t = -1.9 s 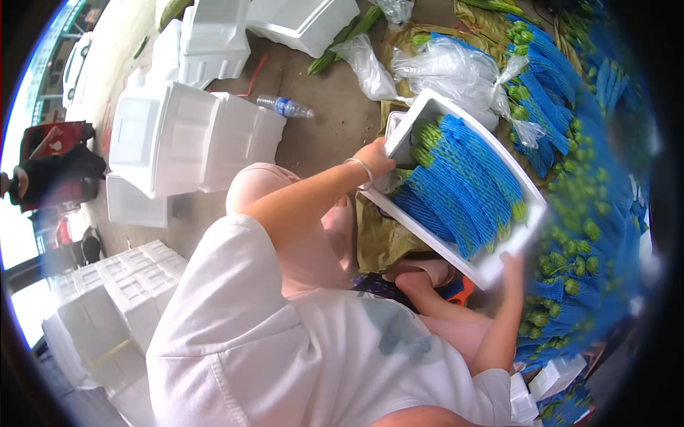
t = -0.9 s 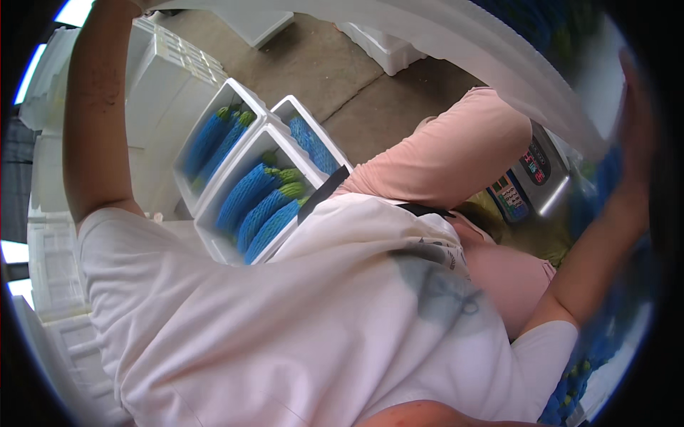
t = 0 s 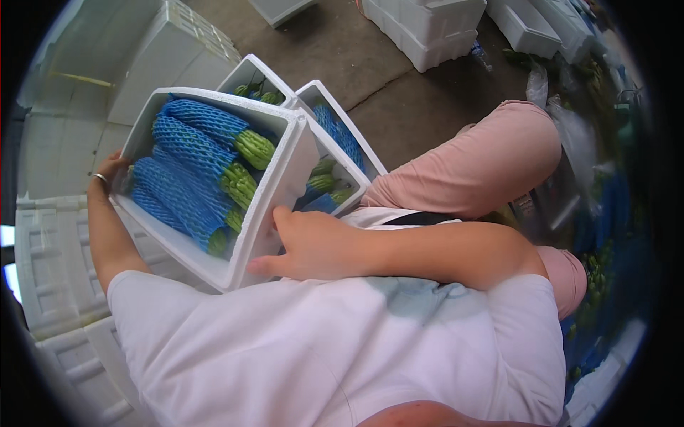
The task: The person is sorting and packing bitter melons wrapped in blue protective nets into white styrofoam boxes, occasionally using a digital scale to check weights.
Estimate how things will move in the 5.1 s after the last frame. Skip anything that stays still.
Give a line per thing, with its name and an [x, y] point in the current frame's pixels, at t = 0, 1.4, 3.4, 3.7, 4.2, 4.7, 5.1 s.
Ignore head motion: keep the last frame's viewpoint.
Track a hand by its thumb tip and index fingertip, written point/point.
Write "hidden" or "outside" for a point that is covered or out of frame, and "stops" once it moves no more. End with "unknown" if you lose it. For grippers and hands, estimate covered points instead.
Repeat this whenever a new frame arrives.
white styrofoam box: hidden outside [553, 166] [561, 165] [557, 165] [567, 171] [553, 170]
clear plastic bag: hidden hidden hidden [597, 189] [538, 183] [553, 187] [553, 187]
left hand: [129, 158]/[135, 149] outside [545, 92]/[551, 100] [533, 154]/[545, 148] [506, 150]/[514, 145] [529, 152]/[541, 148] [518, 157]/[525, 155]
right hand: [254, 262]/[282, 222] [595, 202]/[592, 191] unknown

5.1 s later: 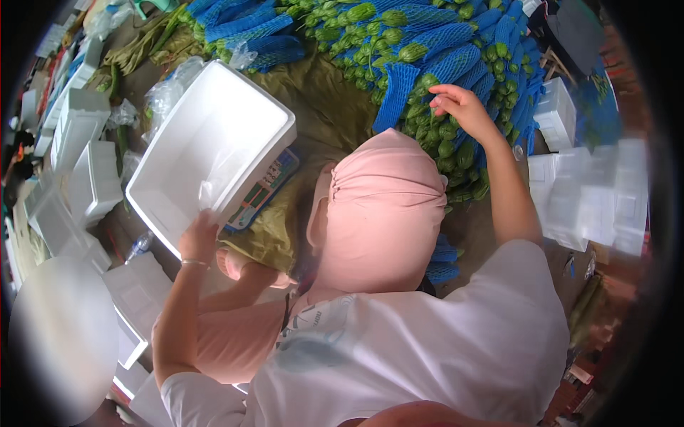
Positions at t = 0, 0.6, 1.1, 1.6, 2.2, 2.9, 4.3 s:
bitter melon in blue net: hidden [455, 62] [472, 46] [204, 145] [231, 165] [224, 169] [224, 169]
bitter melon in blue net: hidden hidden hidden [447, 40] outside [202, 155] [217, 146]
left hand: [214, 226]/[208, 211] [218, 203]/[212, 178] [344, 87]/[368, 17] [190, 190]/[184, 161] [220, 202]/[221, 175] [226, 174]/[215, 149] [241, 19]/[237, 8]
right hand: [437, 98]/[430, 90] [433, 90]/[434, 65] [538, 56]/[482, 7] [410, 43]/[451, 59] [395, 35]/[366, 11] [253, 124]/[235, 115] [269, 60]/[263, 77]

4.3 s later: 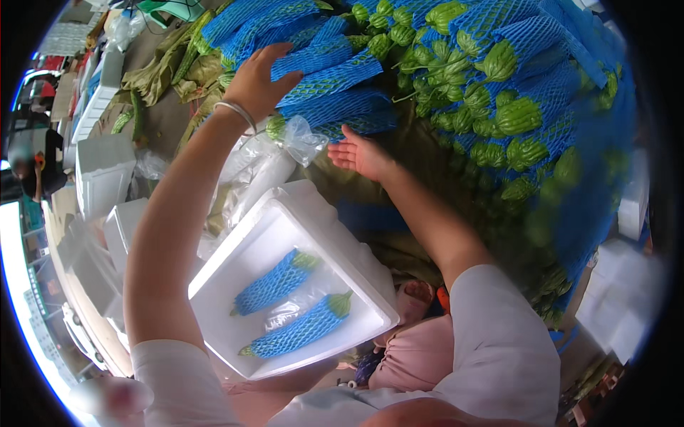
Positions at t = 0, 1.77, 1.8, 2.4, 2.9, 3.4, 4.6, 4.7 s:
bitter melon in blue net: [305, 62] [267, 268] [265, 263] [260, 240] [256, 229] [224, 234] stops
pair of bitter melons in blue nets: hidden [534, 284] [538, 271] [510, 190] [497, 202] [451, 248] [295, 312] [295, 312]
left hand: [297, 75]/[289, 47] [258, 338]/[259, 285] [262, 324]/[262, 278] [241, 313]/[232, 282] [235, 293]/[215, 272] [269, 299]/[254, 275] [288, 255]/[281, 236] [259, 238]/[258, 221]
right hand: [346, 126]/[336, 139] [592, 329]/[516, 307] [598, 312]/[526, 286] [565, 182]/[515, 166] [558, 197]/[502, 179] [504, 270]/[435, 232] [526, 241]/[514, 221] [536, 253]/[527, 235]

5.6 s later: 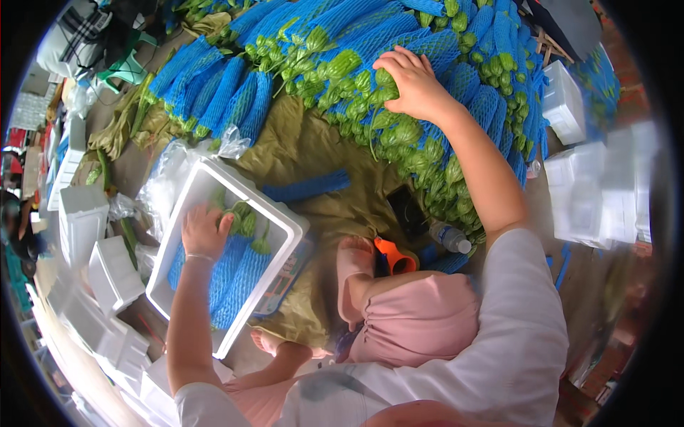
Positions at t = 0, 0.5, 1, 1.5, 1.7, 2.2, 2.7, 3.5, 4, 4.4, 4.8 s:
white styrofoam box: [224, 256] [224, 256] [224, 256] [224, 256] [224, 256] [224, 256] [224, 256] [223, 256] [223, 242] [191, 308] outside
bitter melon in blue net: hidden hidden [198, 189] [241, 282] [243, 282] [241, 284] [241, 284] [241, 284] hidden hidden hidden
bitter melon in blue net: hidden hidden hidden [466, 46] [297, 75] [214, 259] [211, 252] [211, 259] hidden hidden hidden
left hand: [232, 219]/[224, 217] [257, 223]/[258, 208] [211, 234]/[210, 213] [240, 310]/[222, 283] [238, 310]/[221, 287] [220, 292]/[195, 277] [215, 271]/[191, 260] [191, 278]/[173, 262] [196, 306]/[197, 301] [180, 384]/[179, 380] unknown
right hand: [392, 101]/[378, 65] [419, 101]/[409, 74] [407, 117]/[400, 77] [505, 31]/[496, 17] [398, 59]/[360, 32] [247, 228]/[249, 223] [428, 128]/[435, 85] [285, 214]/[278, 186] [286, 172]/[276, 165] [203, 206]/[195, 197] outside

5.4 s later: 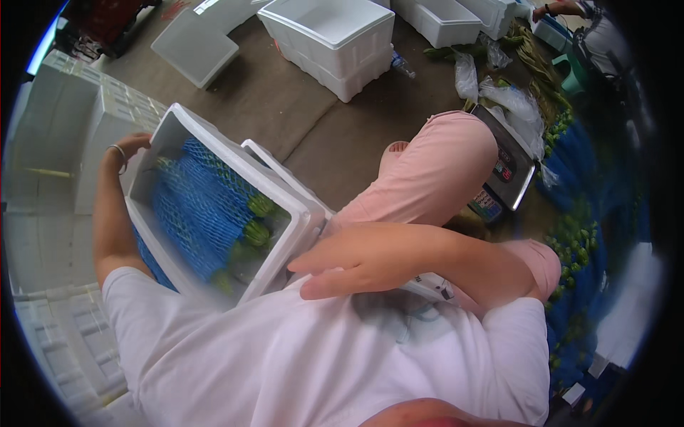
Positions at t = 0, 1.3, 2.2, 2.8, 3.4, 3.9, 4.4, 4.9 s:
white styrofoam box: [326, 32] [500, 139] [501, 146] [499, 150] [506, 152] stops
clear plastic bag: hidden hidden hidden hidden [541, 112] [527, 128] [556, 33] [541, 130]
pair of bitter melons in blue nets: hidden hidden hidden hidden [590, 303] [595, 239] [602, 244] [613, 271]
left hand: [148, 142]/[151, 135] [530, 208]/[536, 182] [507, 200]/[515, 182] [492, 198]/[504, 180] [528, 112]/[532, 97] [524, 113]/[527, 112] outside [553, 76]/[553, 81]
right hand: [309, 290]/[303, 272] [536, 319]/[538, 321] [551, 300]/[556, 327] [549, 313]/[549, 338] [588, 327]/[590, 314] [593, 277]/[593, 261] [602, 279]/[606, 251] [612, 305]/[619, 271]

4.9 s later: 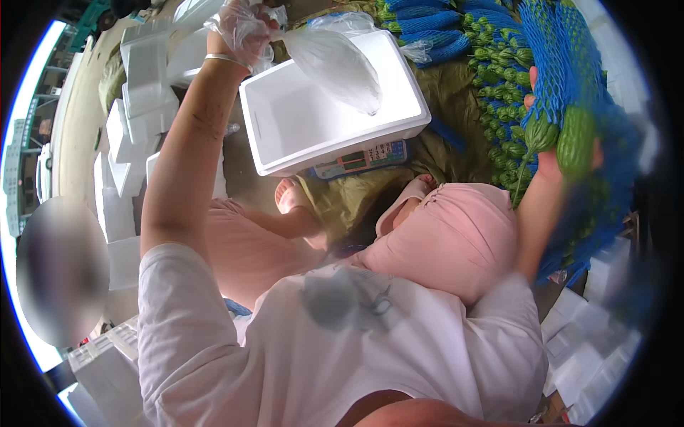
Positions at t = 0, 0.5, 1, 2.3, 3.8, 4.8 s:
clear plastic bag: [321, 59] [340, 133] [345, 142] [338, 132] [338, 132] hidden
pair of bitter melons in blue nets: [561, 80] [497, 57] [414, 59] [336, 99] [332, 93] [332, 93]
pair of bitter melons in blue nets: hidden hidden hidden hidden [558, 118] [337, 121]
left hand: [258, 11]/[266, 12] [313, 156]/[309, 127] [320, 165]/[320, 132] [285, 134]/[286, 121] [307, 153]/[300, 152] [307, 141]/[310, 98]
right hand: [600, 136]/[571, 73] [518, 202]/[455, 121] [519, 182]/[452, 160] [391, 101]/[377, 81] [580, 195]/[583, 160] [532, 155]/[550, 147]

